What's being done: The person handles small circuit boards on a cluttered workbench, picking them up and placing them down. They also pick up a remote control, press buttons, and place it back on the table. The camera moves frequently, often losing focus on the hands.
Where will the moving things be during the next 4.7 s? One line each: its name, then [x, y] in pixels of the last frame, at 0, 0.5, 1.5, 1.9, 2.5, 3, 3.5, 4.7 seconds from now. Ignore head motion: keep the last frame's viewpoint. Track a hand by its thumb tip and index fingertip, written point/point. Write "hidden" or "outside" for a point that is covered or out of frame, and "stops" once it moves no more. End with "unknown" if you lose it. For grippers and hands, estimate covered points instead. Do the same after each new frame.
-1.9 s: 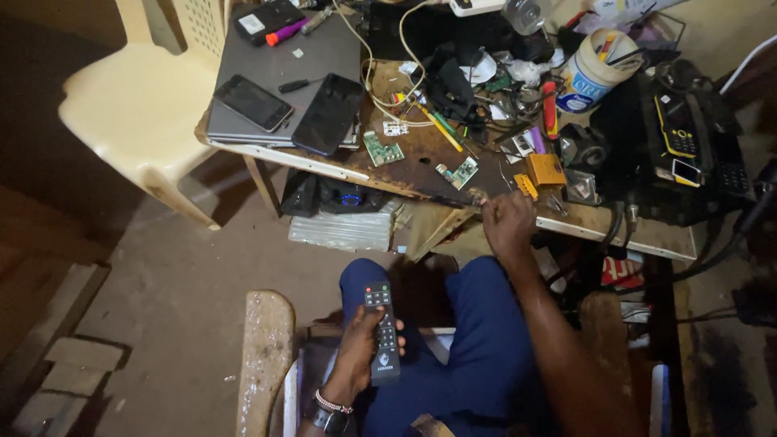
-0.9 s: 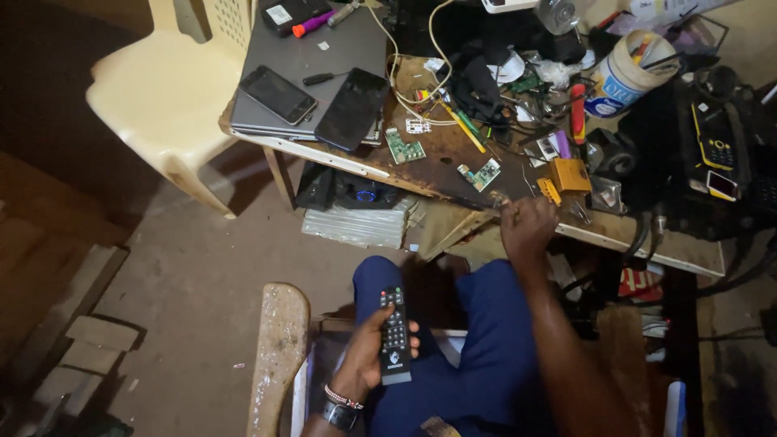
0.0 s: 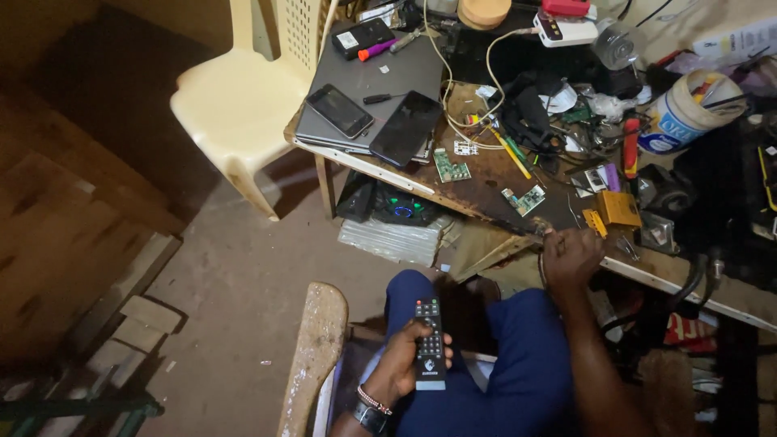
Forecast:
left hand: [431, 332]/[432, 324] [429, 324]/[446, 340] [434, 333]/[447, 343] [434, 328]/[447, 342] [435, 326]/[447, 339] [440, 328]/[452, 343] [439, 327]/[453, 342] [440, 325]/[444, 330]

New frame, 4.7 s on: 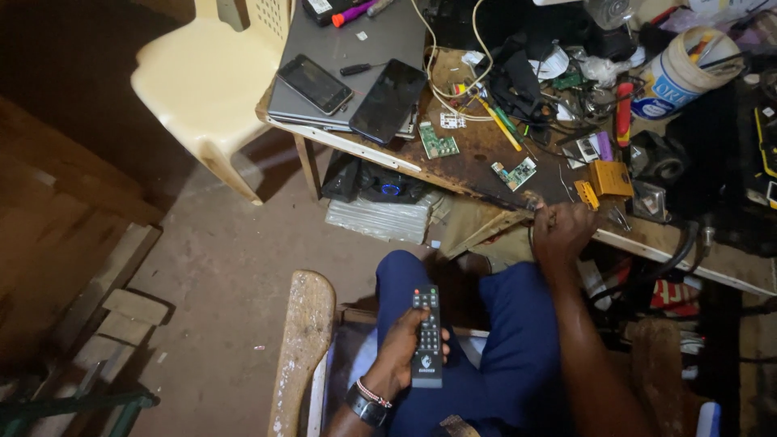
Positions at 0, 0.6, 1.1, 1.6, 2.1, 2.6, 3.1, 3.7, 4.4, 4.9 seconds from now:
black remote control: [426, 335] [435, 317] [423, 317] [424, 317] [425, 317] [424, 317] [423, 314] [424, 325] [429, 331] [421, 331]
left hand: [426, 311]/[430, 315] [437, 337]/[435, 299] [426, 334]/[420, 302] [427, 334]/[422, 299] [426, 330]/[425, 301] [429, 306]/[427, 300] [428, 319]/[429, 296] [428, 314]/[430, 309] [429, 317]/[440, 323] [421, 315]/[434, 325]
right hand: [545, 207]/[551, 217] [548, 209]/[555, 221] [549, 210]/[554, 221] [548, 210]/[554, 219] [546, 209]/[553, 217] [548, 208]/[553, 217] [549, 208]/[553, 218] [551, 210]/[554, 217] [549, 208]/[555, 217] [552, 170]/[557, 199]

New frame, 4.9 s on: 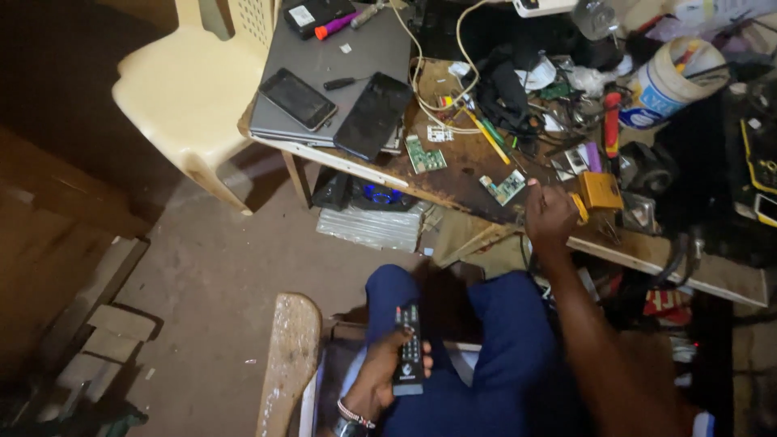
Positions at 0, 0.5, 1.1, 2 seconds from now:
black remote control: [408, 347] [408, 349] [404, 346] [340, 116]
left hand: [408, 330]/[421, 340] [411, 334]/[415, 329] [406, 331]/[407, 331] [353, 118]/[342, 94]
right hand: [537, 182]/[542, 211] [528, 179]/[527, 206] stops

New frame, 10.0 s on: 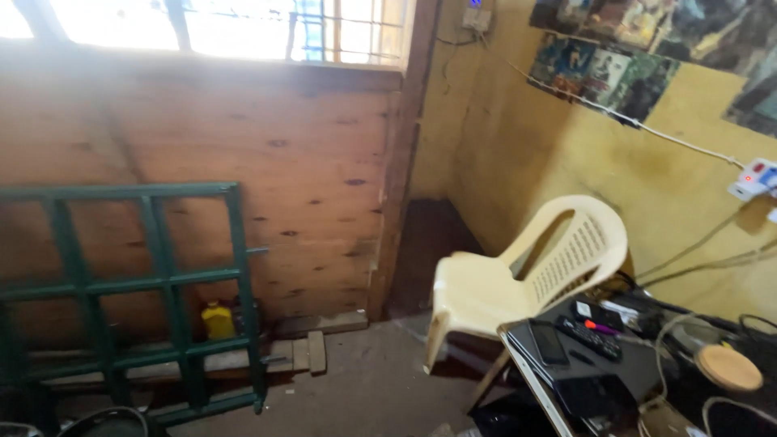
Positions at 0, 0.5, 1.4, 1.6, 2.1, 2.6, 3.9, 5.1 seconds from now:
black remote control: [589, 337] [589, 337] [589, 337] [589, 337] [589, 337] [589, 337] [635, 375] outside

